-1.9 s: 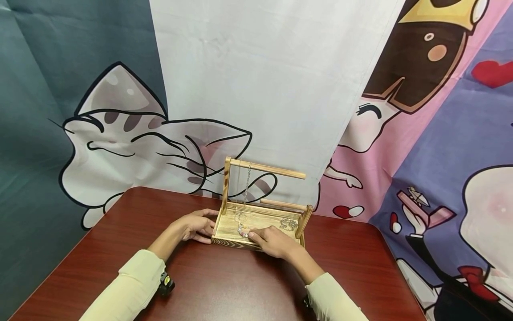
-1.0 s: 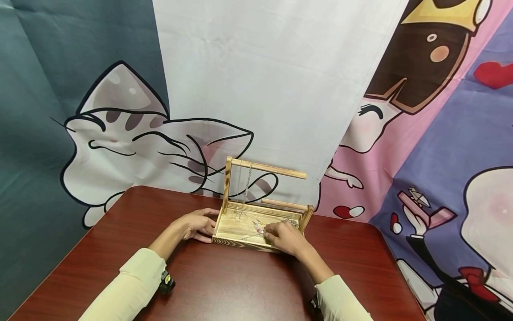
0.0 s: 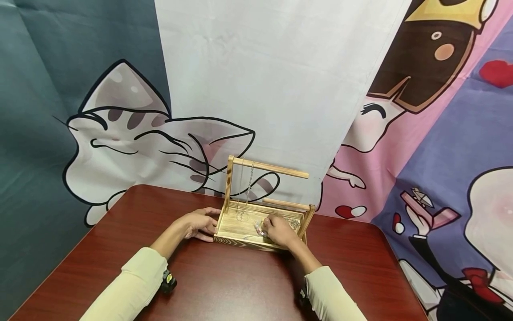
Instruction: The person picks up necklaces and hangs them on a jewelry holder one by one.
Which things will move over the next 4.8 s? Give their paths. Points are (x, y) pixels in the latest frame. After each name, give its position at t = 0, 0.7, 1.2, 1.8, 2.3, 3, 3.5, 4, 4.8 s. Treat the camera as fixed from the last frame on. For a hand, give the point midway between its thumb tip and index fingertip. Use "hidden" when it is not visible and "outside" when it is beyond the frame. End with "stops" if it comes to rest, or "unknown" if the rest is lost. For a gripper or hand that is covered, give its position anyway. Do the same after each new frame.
necklace with pastel beads: (260, 229) (268, 229) (261, 217) (279, 207) (290, 196) (310, 174) (314, 167) (311, 163) (290, 173)
right hand: (265, 225) (268, 220) (265, 209) (274, 188) (287, 171) (312, 144) (320, 134) (314, 131) (290, 143)

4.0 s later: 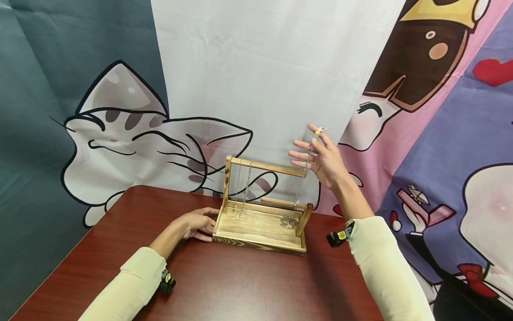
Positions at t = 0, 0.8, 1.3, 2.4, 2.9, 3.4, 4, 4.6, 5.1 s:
necklace with pastel beads: (309, 162) (288, 172) (271, 182) (258, 186) stops
right hand: (311, 130) (287, 143) (269, 156) (259, 180) (269, 182) (272, 190) (265, 206) (266, 217) (273, 221)

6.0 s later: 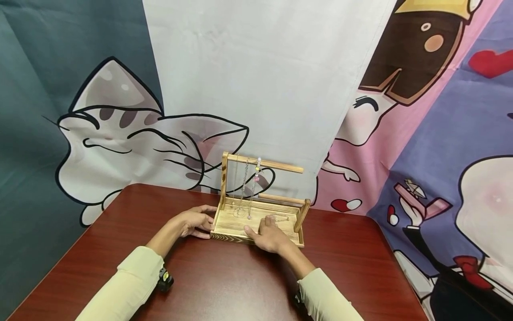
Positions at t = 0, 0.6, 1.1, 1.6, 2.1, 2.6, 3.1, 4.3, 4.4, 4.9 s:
silver chain necklace with pale blue pendant: (273, 218) (263, 219) (260, 221) (259, 221) (260, 221) (262, 222) (265, 223) (284, 213) (286, 211) (294, 197)
right hand: (254, 223) (246, 221) (264, 216) (267, 224) (271, 221) (272, 215) (263, 215) (279, 185) (281, 181) (292, 165)

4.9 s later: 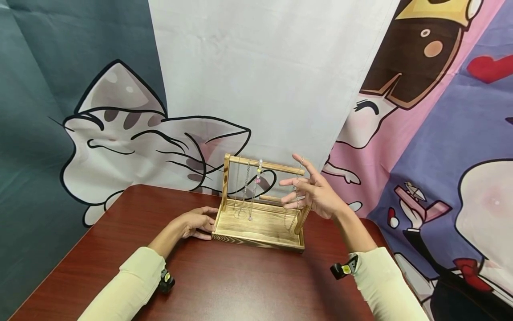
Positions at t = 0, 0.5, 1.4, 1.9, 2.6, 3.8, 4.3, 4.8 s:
silver chain necklace with pale blue pendant: (295, 199) (306, 178) (303, 174) (289, 181) (271, 190) (267, 190) stops
right hand: (294, 167) (310, 145) (307, 139) (290, 153) (269, 166) (272, 186) (271, 193) (245, 213)

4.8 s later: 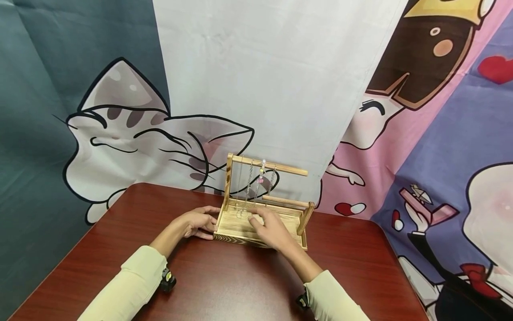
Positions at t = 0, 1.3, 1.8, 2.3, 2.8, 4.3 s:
thin silver chain necklace: (240, 211) (242, 215) (244, 222) (248, 226) (258, 229) (267, 229)
right hand: (247, 214) (228, 226) (235, 233) (247, 232) (259, 234) (276, 230)

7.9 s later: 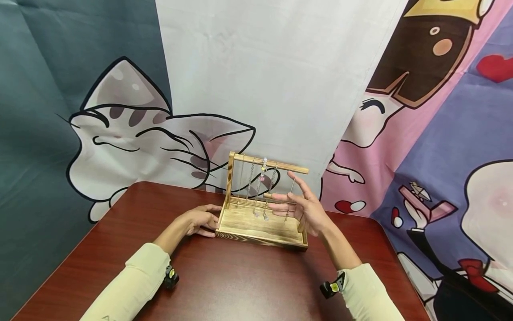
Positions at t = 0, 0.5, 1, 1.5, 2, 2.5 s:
thin silver chain necklace: (287, 205) (296, 193) (307, 177) (317, 169) (311, 172) (315, 165)
right hand: (287, 182) (296, 170) (309, 153) (320, 141) (316, 144) (320, 135)

